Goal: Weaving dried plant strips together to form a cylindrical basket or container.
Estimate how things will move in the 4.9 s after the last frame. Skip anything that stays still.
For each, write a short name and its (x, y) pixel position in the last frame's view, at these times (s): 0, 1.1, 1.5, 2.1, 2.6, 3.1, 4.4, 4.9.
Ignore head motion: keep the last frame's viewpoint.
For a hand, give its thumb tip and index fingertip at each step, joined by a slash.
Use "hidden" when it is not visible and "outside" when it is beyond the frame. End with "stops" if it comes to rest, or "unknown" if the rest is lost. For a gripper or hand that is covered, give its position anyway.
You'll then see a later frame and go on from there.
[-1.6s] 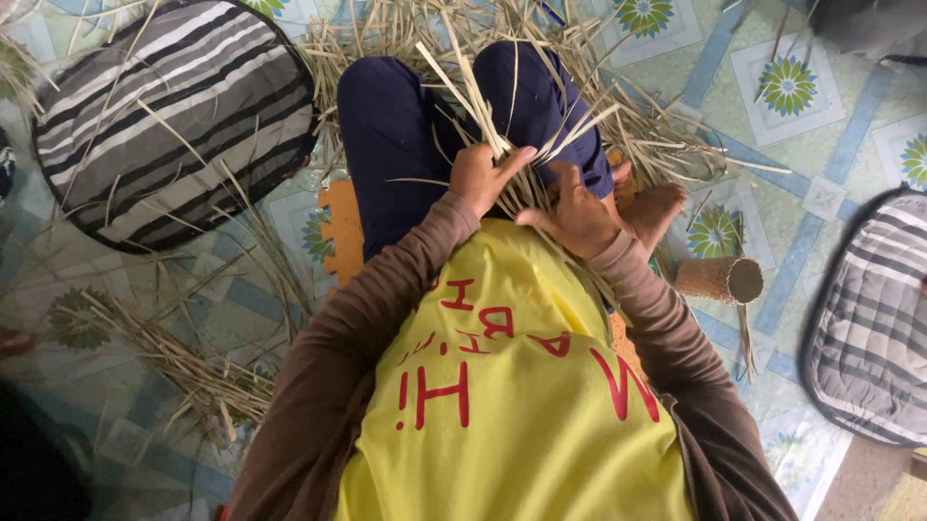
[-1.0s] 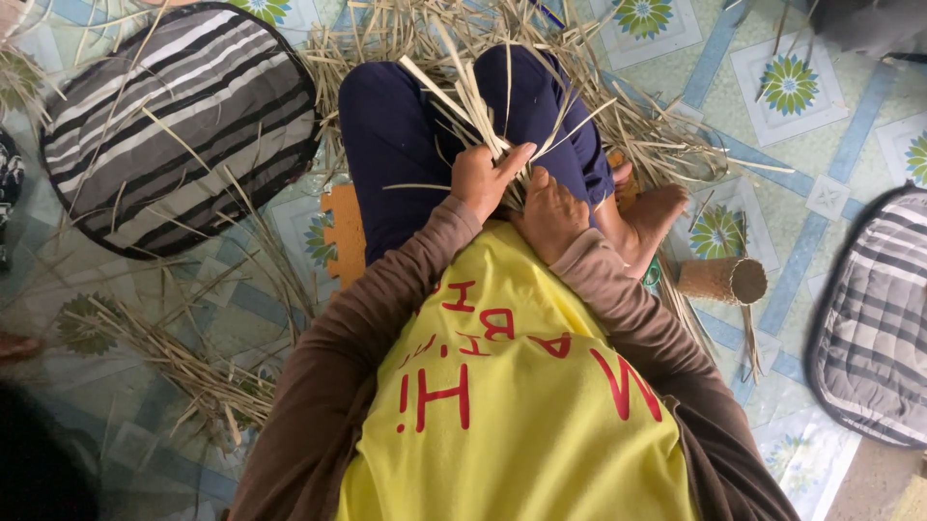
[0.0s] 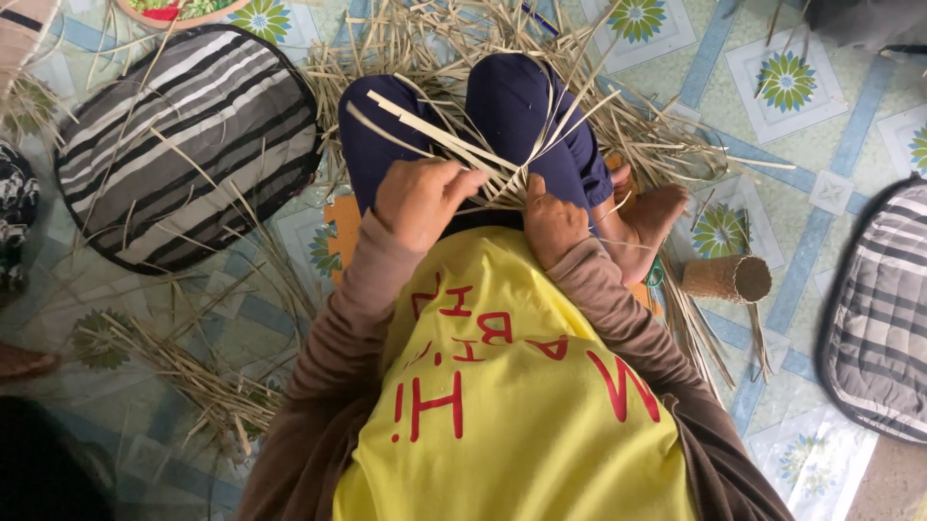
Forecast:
partly woven bundle of dried plant strips: (507, 185) (502, 179) (505, 175) (513, 180) (504, 187) (498, 191) (492, 216) (493, 210)
left hand: (488, 179)/(455, 193) (524, 192)/(495, 159) (528, 175)/(498, 183) (402, 103)/(385, 91) (525, 174)/(490, 189) (505, 207)/(485, 202) (381, 157)/(381, 145) (290, 109)/(300, 86)
right hand: (533, 199)/(537, 190) (524, 191)/(525, 183) (526, 193)/(530, 184) (512, 202)/(540, 186) (515, 214)/(528, 191) (514, 215)/(521, 191) (513, 221)/(512, 195) (513, 224)/(515, 197)

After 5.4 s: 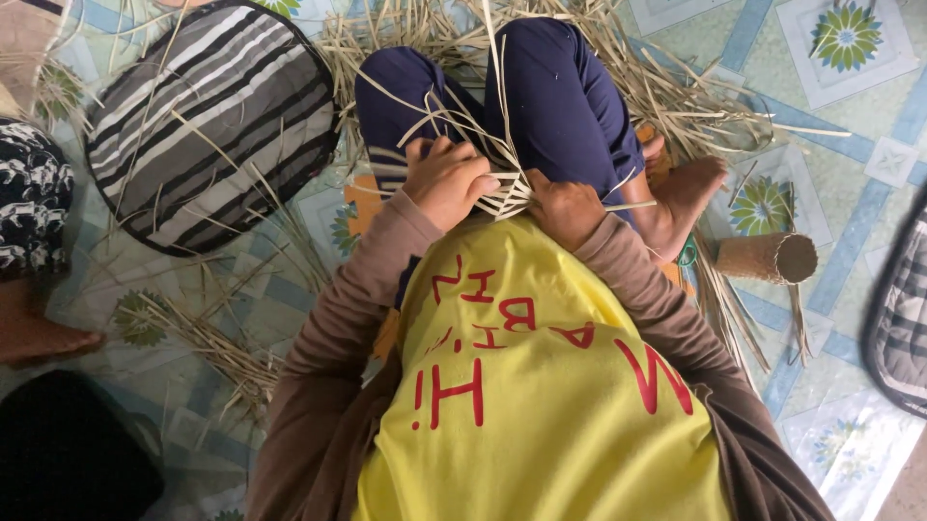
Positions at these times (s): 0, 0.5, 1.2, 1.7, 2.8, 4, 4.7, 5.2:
partly woven bundle of dried plant strips: (510, 192) (511, 195) (513, 190) (536, 168) (529, 164) (606, 150) (582, 176) (582, 166)
left hand: (500, 182)/(477, 183) (502, 158)/(501, 154) (494, 158)/(499, 149) (535, 146)/(524, 142) (490, 138)/(494, 147) (530, 208)/(541, 209) (568, 151)/(533, 176) (505, 173)/(513, 183)
right hand: (534, 208)/(531, 176) (531, 211)/(530, 176) (531, 209)/(531, 171) (535, 193)/(548, 163) (530, 184)/(550, 156) (611, 145)/(594, 168) (636, 180)/(592, 217) (592, 166)/(585, 189)

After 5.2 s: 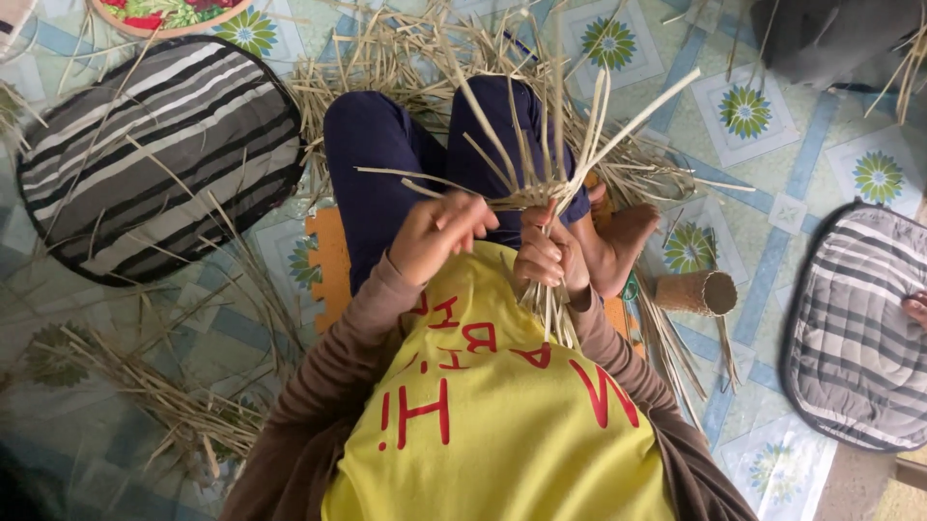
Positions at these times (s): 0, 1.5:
partly woven bundle of dried plant strips: (545, 200) (491, 219)
left hand: (478, 202)/(484, 213) (353, 78)/(347, 74)
right hand: (553, 201)/(548, 219) (496, 235)/(476, 252)

